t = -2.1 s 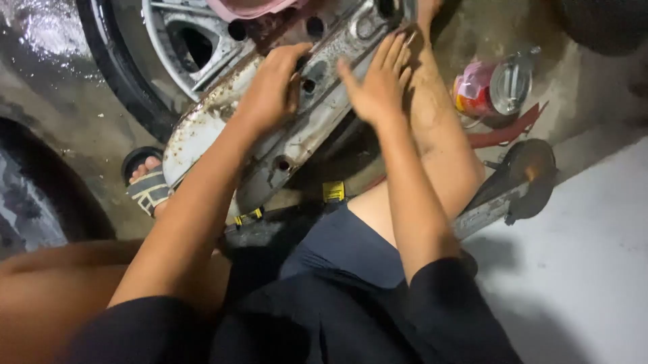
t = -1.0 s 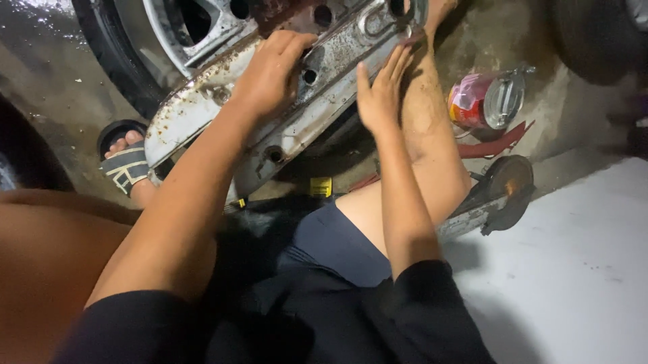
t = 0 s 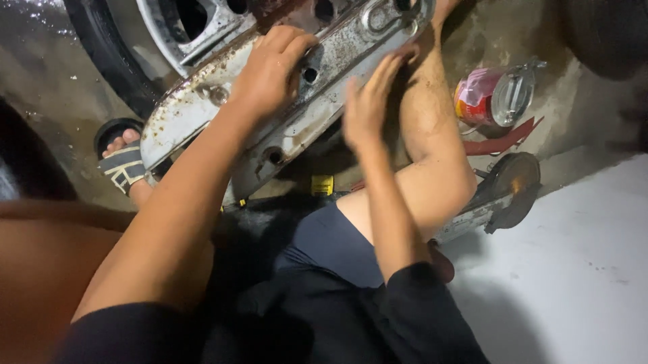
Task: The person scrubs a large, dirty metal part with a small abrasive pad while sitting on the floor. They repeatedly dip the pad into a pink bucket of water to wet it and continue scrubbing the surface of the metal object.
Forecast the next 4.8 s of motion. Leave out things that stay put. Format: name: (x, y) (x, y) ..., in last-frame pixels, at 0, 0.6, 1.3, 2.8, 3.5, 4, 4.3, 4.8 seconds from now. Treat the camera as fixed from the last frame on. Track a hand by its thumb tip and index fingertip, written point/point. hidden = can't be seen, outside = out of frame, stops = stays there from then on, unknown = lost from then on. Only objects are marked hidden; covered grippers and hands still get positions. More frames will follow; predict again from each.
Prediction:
small reddish-brown sandpaper pad: (406, 53) (365, 92) (382, 73) (352, 89) (408, 34) (419, 40) (362, 87) (365, 87)
left hand: (283, 74)/(314, 42) (285, 65)/(314, 40) (292, 66)/(317, 41) (291, 59)/(317, 40) (282, 69)/(316, 38) (286, 72)/(316, 36) (287, 63)/(317, 38) (301, 59)/(319, 35)
right hand: (353, 74)/(393, 56) (301, 125)/(350, 98) (326, 101)/(364, 75) (295, 131)/(341, 94) (357, 54)/(398, 35) (362, 49)/(407, 39) (303, 118)/(350, 89) (308, 118)/(349, 85)

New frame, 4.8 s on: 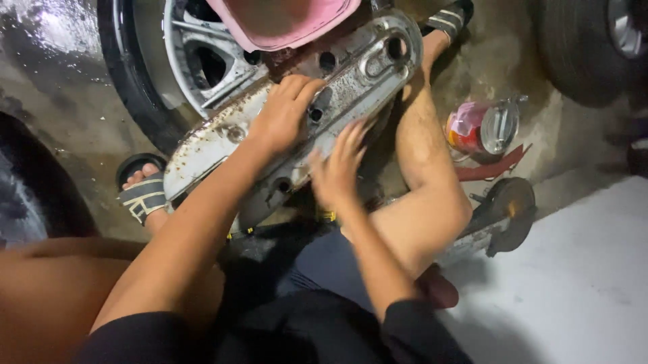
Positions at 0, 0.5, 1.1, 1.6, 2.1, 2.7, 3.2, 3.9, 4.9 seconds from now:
small reddish-brown sandpaper pad: (364, 124) (343, 144) (380, 112) (311, 171) (363, 128) (336, 156) (358, 128) (358, 132) (314, 171)
left hand: (308, 102)/(323, 83) (294, 120)/(327, 84) (297, 114)/(323, 84) (291, 115)/(324, 82) (291, 118)/(324, 82) (300, 121)/(324, 82) (289, 113)/(325, 81) stops
right hand: (313, 152)/(350, 123) (295, 177)/(331, 150) (335, 128)/(370, 113) (266, 209)/(300, 173) (318, 149)/(351, 131) (286, 191)/(323, 162) (313, 153)/(351, 128) (307, 165)/(346, 135) (271, 214)/(301, 176)

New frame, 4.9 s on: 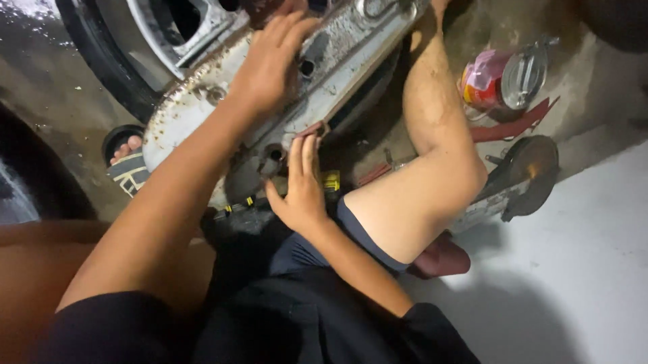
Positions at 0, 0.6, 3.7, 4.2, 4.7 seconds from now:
small reddish-brown sandpaper pad: (312, 131) (399, 108) (386, 109) (379, 103) (374, 54)
left hand: (282, 63)/(316, 23) (314, 134)/(333, 37) unknown
right hand: (267, 182)/(298, 138) (401, 118)/(411, 107) (393, 103)/(391, 105) (384, 104)/(382, 92) (386, 52)/(374, 36)

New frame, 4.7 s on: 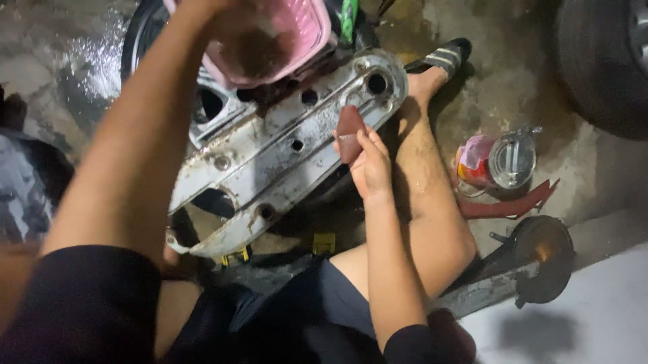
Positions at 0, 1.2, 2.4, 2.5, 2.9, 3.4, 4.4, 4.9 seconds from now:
small reddish-brown sandpaper pad: (350, 133) (381, 130) (320, 208) (326, 201) (357, 168) (350, 174) (355, 168) (351, 175)
left hand: (264, 12)/(248, 16) (270, 163)/(273, 122) stops
right hand: (358, 133)/(352, 119) (379, 132)/(390, 121) (328, 208)/(315, 162) (336, 204)/(326, 154) (368, 162)/(393, 110) (359, 170)/(379, 124) (365, 163)/(385, 117) (361, 173)/(377, 125)

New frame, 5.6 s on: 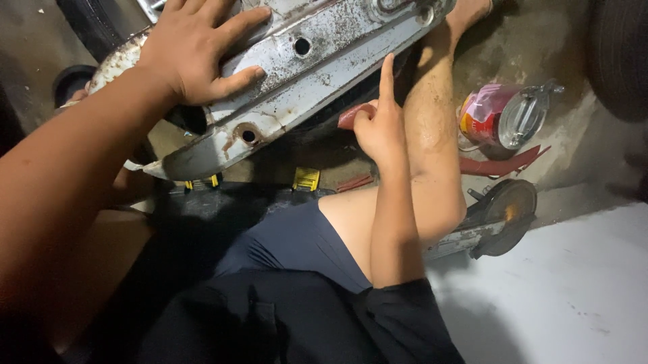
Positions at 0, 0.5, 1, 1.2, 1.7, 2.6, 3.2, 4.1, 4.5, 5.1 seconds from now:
small reddish-brown sandpaper pad: (354, 116) (344, 126) (339, 129) (338, 130) (342, 123) (319, 122) hidden hidden hidden hidden
right hand: (368, 119)/(393, 55) (357, 127)/(379, 64) (351, 133)/(371, 69) (350, 134)/(369, 71) (353, 126)/(379, 64) (330, 127)/(333, 72) (346, 128)/(343, 67) (356, 118)/(348, 56) (349, 118)/(349, 61) (362, 114)/(367, 51)

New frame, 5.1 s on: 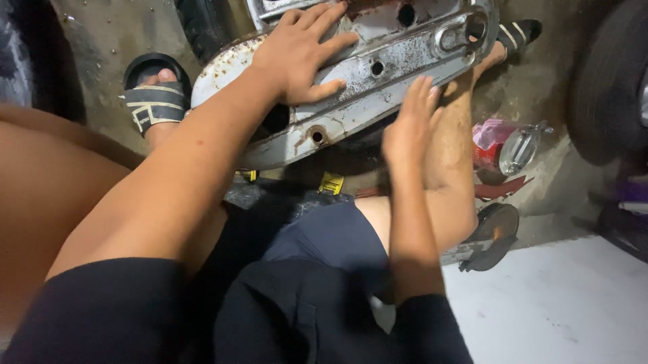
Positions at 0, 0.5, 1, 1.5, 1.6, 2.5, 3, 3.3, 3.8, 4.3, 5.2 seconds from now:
small reddish-brown sandpaper pad: hidden hidden hidden hidden hidden (367, 120) (347, 130) (354, 126) (345, 131) (339, 131) (349, 126)
left hand: (343, 86)/(355, 36) (343, 87)/(357, 35) (363, 72)/(347, 26) (376, 67)/(355, 36) stops
right hand: (405, 131)/(419, 80) (345, 147)/(352, 114) (416, 110)/(431, 77) (352, 156)/(358, 121) (350, 158)/(358, 120) (351, 137)/(355, 123) (345, 165)/(344, 127) (338, 169)/(343, 127) (336, 160)/(337, 129) (337, 158)/(334, 133) (341, 153)/(339, 127)

